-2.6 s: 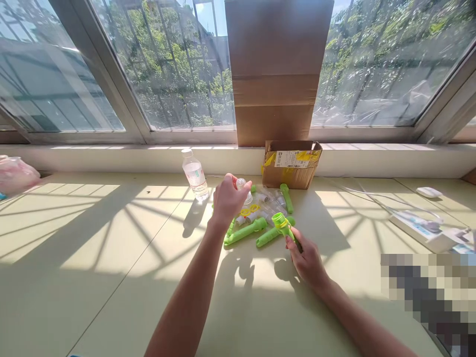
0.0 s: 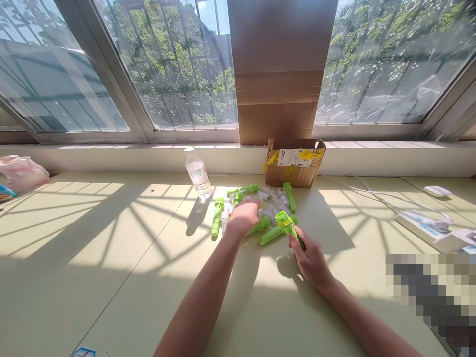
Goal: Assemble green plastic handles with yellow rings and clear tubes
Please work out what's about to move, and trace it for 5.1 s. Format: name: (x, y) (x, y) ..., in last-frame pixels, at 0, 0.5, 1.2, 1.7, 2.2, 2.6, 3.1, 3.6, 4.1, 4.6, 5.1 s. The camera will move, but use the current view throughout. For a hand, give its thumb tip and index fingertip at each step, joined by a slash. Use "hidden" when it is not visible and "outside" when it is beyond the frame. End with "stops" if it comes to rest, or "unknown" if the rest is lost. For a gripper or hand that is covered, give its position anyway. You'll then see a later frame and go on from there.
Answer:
green plastic handle with yellow ring: (291, 230) (291, 230) (291, 230) (291, 230) (291, 229) (290, 229) (291, 231) (291, 234) (291, 234) (289, 241) (290, 240)
clear plastic tube with red spot: hidden hidden hidden hidden hidden hidden (266, 208) (270, 212) (272, 215) (265, 221) (266, 220)
left hand: (254, 217)/(259, 211) (252, 219)/(256, 212) (254, 217)/(256, 214) (262, 215)/(256, 214) (259, 215)/(256, 215) (255, 210)/(251, 209) (268, 205)/(254, 211) (273, 203)/(258, 214) (275, 211)/(253, 216) (270, 223)/(254, 229) (273, 226)/(260, 227)
right hand: (291, 237)/(287, 231) (291, 238)/(287, 232) (291, 237)/(287, 231) (291, 237)/(286, 233) (291, 238)/(286, 234) (291, 238)/(286, 232) (290, 237)/(286, 233) (290, 240)/(286, 234) (290, 241)/(286, 235) (287, 246)/(285, 234) (289, 248)/(283, 240)

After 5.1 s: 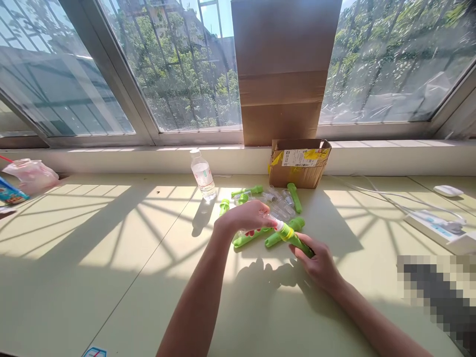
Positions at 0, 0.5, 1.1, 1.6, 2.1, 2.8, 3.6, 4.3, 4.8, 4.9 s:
clear plastic tube with red spot: (272, 221) (275, 215) (276, 212) (275, 226) (273, 226) (273, 221) stops
left hand: (279, 227)/(266, 228) (275, 208)/(266, 203) (283, 196)/(273, 197) (278, 203)/(265, 219) (276, 208)/(265, 220) (272, 206)/(260, 215) (272, 208)/(261, 215) (271, 206)/(256, 217) stops

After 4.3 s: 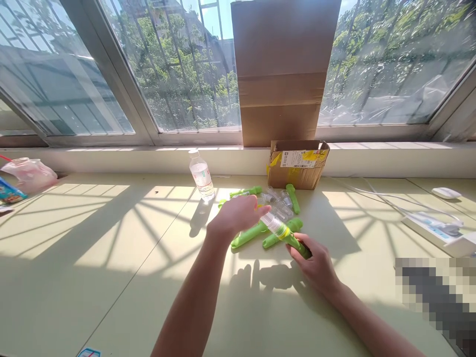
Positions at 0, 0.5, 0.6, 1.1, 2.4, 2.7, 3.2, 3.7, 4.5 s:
left hand: (269, 207)/(254, 218) (270, 209)/(251, 219) (270, 209)/(251, 219) (269, 211)/(250, 218) (267, 212)/(254, 223) (266, 217)/(254, 223) (270, 212)/(252, 221) (269, 210)/(248, 218) (268, 207)/(252, 218)

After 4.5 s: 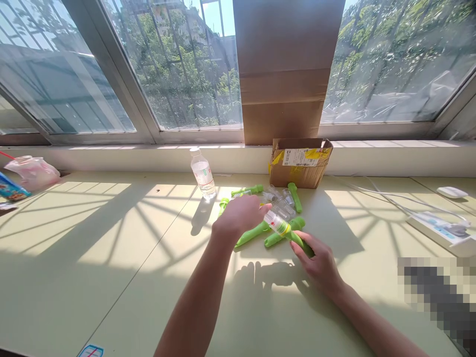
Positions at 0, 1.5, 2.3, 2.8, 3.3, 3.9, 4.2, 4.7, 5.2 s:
left hand: (269, 205)/(253, 216) (267, 218)/(264, 216) (269, 210)/(264, 216) (276, 198)/(258, 215) (274, 204)/(251, 212) (270, 210)/(250, 213) (269, 212)/(251, 216) (279, 195)/(253, 212) (278, 204)/(254, 218)

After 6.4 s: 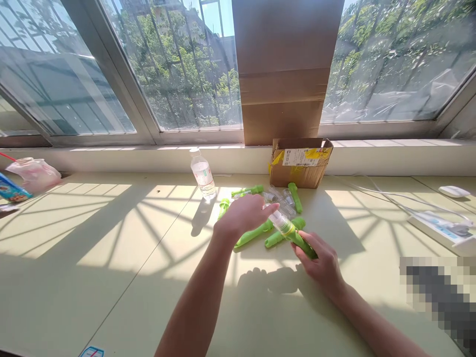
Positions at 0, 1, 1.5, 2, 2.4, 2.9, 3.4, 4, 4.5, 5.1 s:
green plastic handle with yellow ring: (299, 240) (285, 228) (276, 229) (271, 228) (265, 214) (264, 208) (264, 209) (276, 209) (272, 209) (275, 212)
clear plastic tube with red spot: (277, 217) (305, 207) (310, 234) (304, 233) (294, 212) (291, 207) (289, 211) (296, 210) (293, 212) (296, 210)
left hand: (279, 205)/(256, 217) (299, 233)/(291, 224) (280, 246)/(278, 232) (270, 239)/(269, 233) (269, 221)/(267, 218) (261, 208)/(265, 212) (263, 216)/(263, 218) (268, 211)/(275, 212) (265, 210)/(265, 213) (270, 219)/(266, 223)
right hand: (299, 245)/(295, 238) (300, 245)/(296, 236) (305, 242)/(310, 230) (300, 236)/(300, 228) (290, 213)/(287, 209) (287, 203)/(284, 207) (289, 216)/(278, 202) (299, 212)/(295, 212) (304, 216)/(293, 212) (304, 200)/(298, 205)

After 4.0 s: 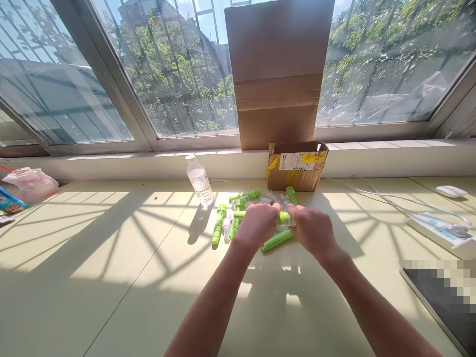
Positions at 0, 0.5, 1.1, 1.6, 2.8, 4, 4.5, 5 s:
left hand: (264, 220)/(272, 220) (261, 219)/(262, 221) (267, 228)/(263, 232) (267, 220)/(267, 222) (269, 221)/(269, 221) (272, 228)/(269, 232) (263, 221)/(264, 223) (271, 224)/(268, 226)
right hand: (297, 220)/(293, 220) (302, 223)/(291, 220) (301, 208)/(295, 213) (307, 217)/(301, 219) (305, 217)/(299, 219) (303, 204)/(296, 205) (300, 220)/(296, 222) (305, 216)/(300, 218)

